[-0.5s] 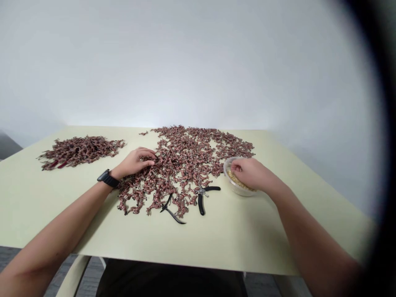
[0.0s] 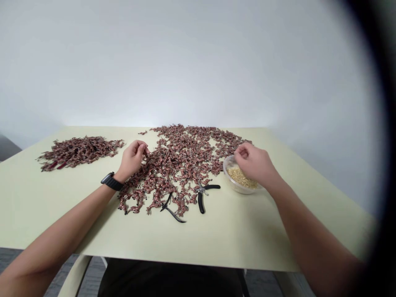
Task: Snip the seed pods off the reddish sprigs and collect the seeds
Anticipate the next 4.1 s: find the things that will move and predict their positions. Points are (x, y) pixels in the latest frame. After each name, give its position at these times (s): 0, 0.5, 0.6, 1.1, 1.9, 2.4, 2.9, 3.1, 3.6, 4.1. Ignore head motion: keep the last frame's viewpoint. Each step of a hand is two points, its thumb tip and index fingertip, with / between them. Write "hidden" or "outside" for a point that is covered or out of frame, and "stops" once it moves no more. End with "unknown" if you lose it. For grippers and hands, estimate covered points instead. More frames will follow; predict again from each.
small reddish sprig: (146, 153) (161, 160) (166, 171) hidden hidden hidden (180, 179) (183, 183) (187, 183) (188, 183)
left hand: (146, 145)/(148, 147) (160, 153)/(164, 160) (178, 172)/(175, 171) (189, 192)/(192, 192) (183, 194)/(189, 194) (184, 193)/(190, 192) (180, 176)/(184, 172) (182, 177)/(184, 173) (189, 185)/(189, 192) (186, 184)/(183, 189)
right hand: (236, 155)/(238, 157) (208, 166)/(211, 173) (203, 173)/(205, 179) (190, 191)/(193, 197) (189, 195)/(194, 198) (192, 193)/(195, 198) (192, 184)/(195, 190) (191, 188)/(192, 191) (189, 185)/(192, 189) (192, 182)/(193, 185)

